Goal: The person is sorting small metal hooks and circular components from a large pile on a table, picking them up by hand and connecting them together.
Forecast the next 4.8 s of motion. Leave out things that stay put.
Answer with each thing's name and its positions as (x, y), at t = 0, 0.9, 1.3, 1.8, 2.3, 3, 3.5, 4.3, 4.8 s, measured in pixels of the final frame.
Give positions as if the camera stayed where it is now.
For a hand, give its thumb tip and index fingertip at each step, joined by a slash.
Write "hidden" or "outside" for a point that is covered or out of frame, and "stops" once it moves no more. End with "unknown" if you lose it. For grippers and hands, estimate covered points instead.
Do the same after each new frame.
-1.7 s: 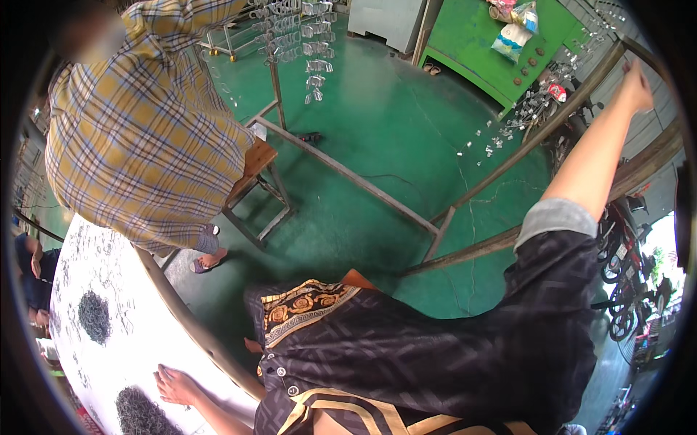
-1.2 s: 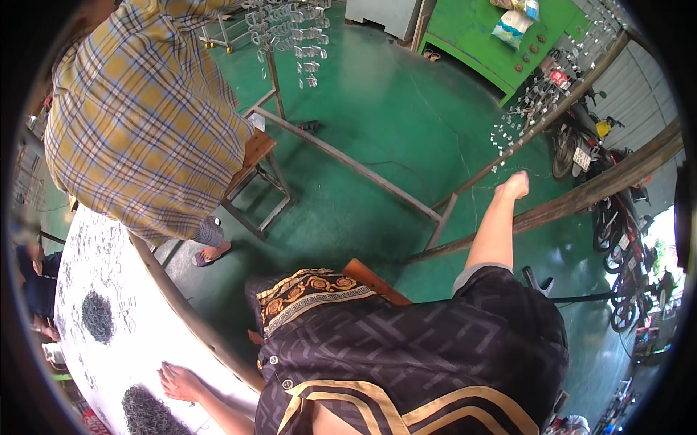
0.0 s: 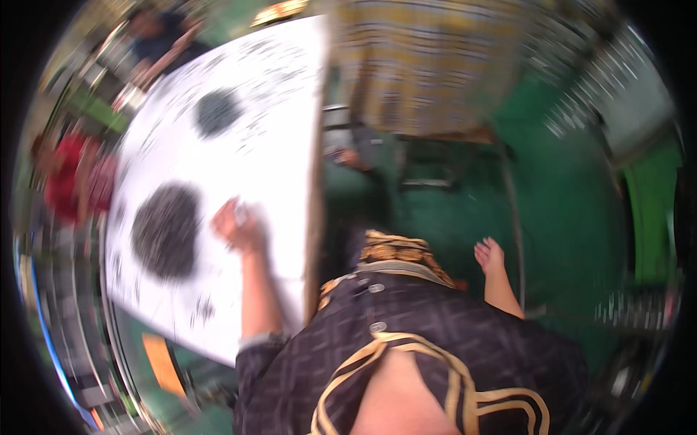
thin metal wire hook: hidden hidden hidden hidden hidden hidden hidden (204, 267) (218, 266)
left hand: (242, 209)/(235, 202) (157, 231)/(136, 250) (149, 225)/(129, 242) (172, 209)/(139, 223) (167, 284)/(159, 284) (187, 272)/(186, 272) (183, 274)/(182, 274) (204, 267)/(204, 267) (225, 266)/(227, 268)
right hand: (489, 236)/(483, 238) (262, 229)/(250, 192) (264, 228)/(250, 195) unknown

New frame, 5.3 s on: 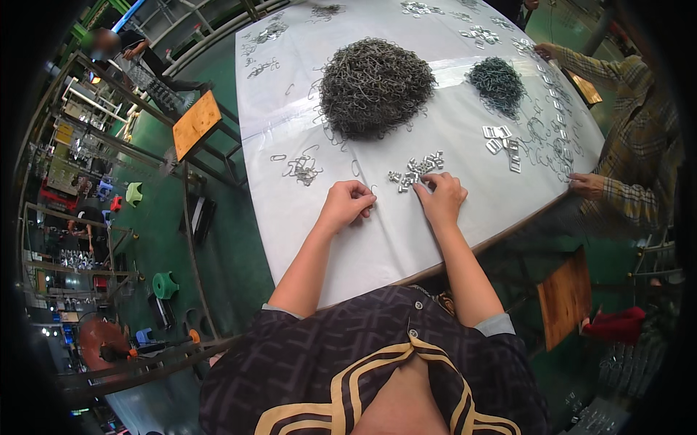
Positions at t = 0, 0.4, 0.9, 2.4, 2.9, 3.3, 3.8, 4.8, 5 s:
chain of metal hooks and small silver parts: hidden (425, 183) (426, 184) (433, 206) (431, 206) (430, 205) (423, 203) (411, 199) (402, 195)
left hand: (373, 198)/(370, 199) (330, 157)/(328, 156) (319, 128)/(319, 131) (318, 122)/(316, 122) (321, 141)/(320, 138) (322, 154)/(324, 148) (334, 158)/(336, 157) (405, 198)/(407, 196) (396, 193)/(398, 190)
right hand: (418, 186)/(424, 181) (418, 186)/(422, 182) (427, 188)/(429, 185) (437, 209)/(440, 204) (433, 208)/(437, 201) (429, 210)/(430, 200) (425, 209)/(422, 199) (433, 204)/(431, 191) (445, 178)/(449, 172)

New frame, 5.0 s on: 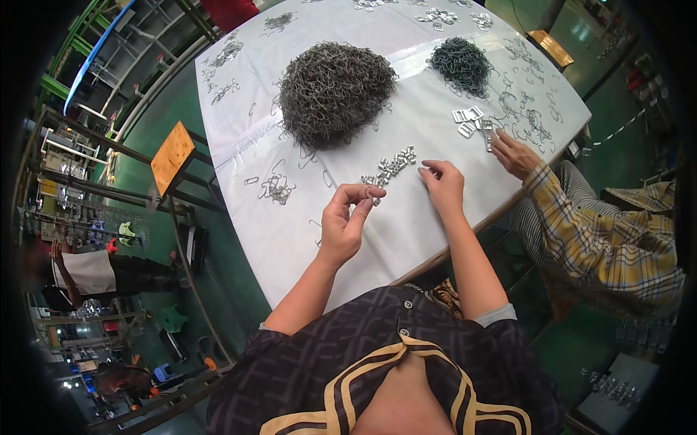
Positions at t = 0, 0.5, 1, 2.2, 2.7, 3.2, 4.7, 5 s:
chain of metal hooks and small silver parts: (375, 201) (382, 204) (409, 205) (399, 216) (399, 218) (399, 223) (397, 200) (396, 204)
thin metal wire hook: hidden hidden hidden (307, 156) (382, 199) (394, 196) hidden hidden
small round silver part: hidden (413, 165) (415, 198) hidden hidden hidden hidden hidden
left hand: (369, 200)/(370, 197) (377, 205)/(379, 200) (401, 213)/(401, 208) (302, 162)/(301, 161) (385, 212)/(387, 209) (391, 206)/(393, 203) stops
right hand: (421, 172)/(425, 164) (415, 170)/(415, 163) (416, 200)/(414, 189) (403, 217)/(403, 202) (404, 215)/(403, 191) (405, 224)/(401, 200) (409, 177)/(399, 171) (409, 185)/(400, 177)

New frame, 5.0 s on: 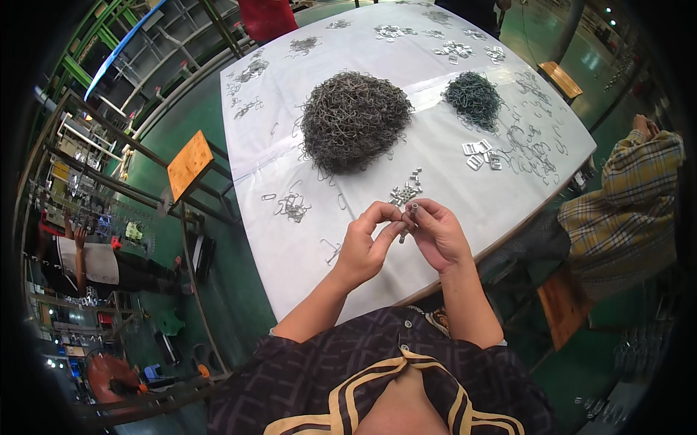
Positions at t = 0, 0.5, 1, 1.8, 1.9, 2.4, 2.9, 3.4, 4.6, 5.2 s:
chain of metal hooks and small silver parts: (405, 226) (410, 230) (413, 225) (415, 235) (414, 233) (412, 236) (406, 238) (402, 242) (389, 231) (389, 227)
thin metal wire hook: hidden hidden hidden hidden hidden (292, 164) (364, 188) (388, 224) hidden hidden
left hand: (400, 225)/(401, 221) (406, 230)/(405, 226) (405, 235)/(407, 233) (295, 185)/(294, 185) (297, 183)/(297, 184) (288, 177)/(288, 177) (369, 205)/(367, 204) (383, 230)/(381, 228) stops
right hand: (419, 210)/(411, 203) (416, 225)/(417, 207) (415, 230)/(417, 215) (427, 231)/(431, 211) (427, 232)/(432, 212) (423, 235)/(428, 216) (413, 236)/(419, 217) (409, 236)/(414, 219) (433, 209)/(434, 201) (421, 193)/(423, 187)

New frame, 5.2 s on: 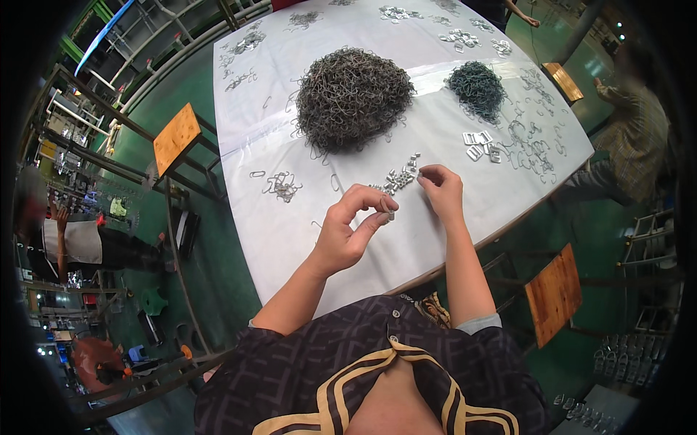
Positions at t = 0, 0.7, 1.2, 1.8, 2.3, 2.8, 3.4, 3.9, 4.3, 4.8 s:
chain of metal hooks and small silver parts: (388, 215) (409, 234) (407, 230) (416, 210) (431, 201) (414, 213) (391, 188) (396, 185) (422, 197) (442, 198)
thin metal wire hook: hidden hidden hidden hidden (326, 159) (410, 177) (375, 160) (384, 159) (423, 167) (440, 181)
small round silver part: (420, 174) (425, 211) (422, 211) hidden hidden hidden hidden hidden hidden hidden
small round silver part: hidden hidden hidden hidden hidden hidden hidden (425, 150) (446, 158) (456, 168)
left hand: (381, 218)/(385, 213) (405, 229)/(413, 222) (402, 231)/(406, 227) (311, 149)/(312, 151) (323, 156)/(323, 156) (409, 193)/(405, 192) (380, 179)/(382, 170) (384, 177)/(387, 170) (421, 186)/(424, 177) (431, 198)/(435, 189)
right hand: (419, 180)/(421, 174) (425, 219)/(430, 204) (420, 218)/(425, 202) (430, 207)/(438, 189) (436, 199)/(441, 181) (424, 209)/(427, 192) (434, 167)/(434, 158) (426, 148)/(424, 146) (451, 162)/(446, 152) (458, 175)/(455, 160)

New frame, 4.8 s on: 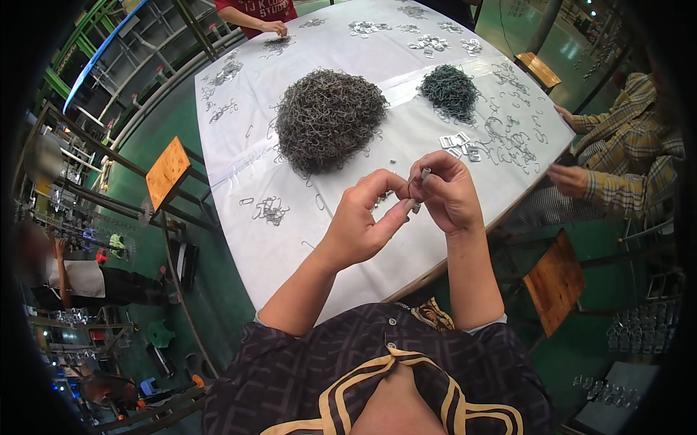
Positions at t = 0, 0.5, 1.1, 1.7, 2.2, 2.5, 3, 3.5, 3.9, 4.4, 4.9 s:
chain of metal hooks and small silver parts: (415, 203) (422, 198) (418, 199) (450, 175) (476, 186) (488, 170) (509, 181) (510, 214) (498, 223) (470, 242) (466, 235)
left hand: (404, 205)/(407, 196) (410, 212)/(412, 205) (253, 129)/(253, 127) (277, 121)/(277, 112) (334, 120)/(337, 109) (420, 105)/(418, 102) (406, 140)/(403, 136) (440, 165)/(438, 145) (391, 194)/(393, 184) (387, 196)/(386, 191) (384, 195)/(383, 188)
right hand: (427, 180)/(423, 166) (420, 194)/(427, 174) (443, 196)/(453, 178) (492, 168)/(501, 155) (500, 186)/(511, 170) (509, 183)/(519, 170) (523, 193)/(534, 178) (534, 218)/(544, 200) (522, 227)/(531, 206) (505, 234)/(516, 208) (504, 231)/(515, 206)

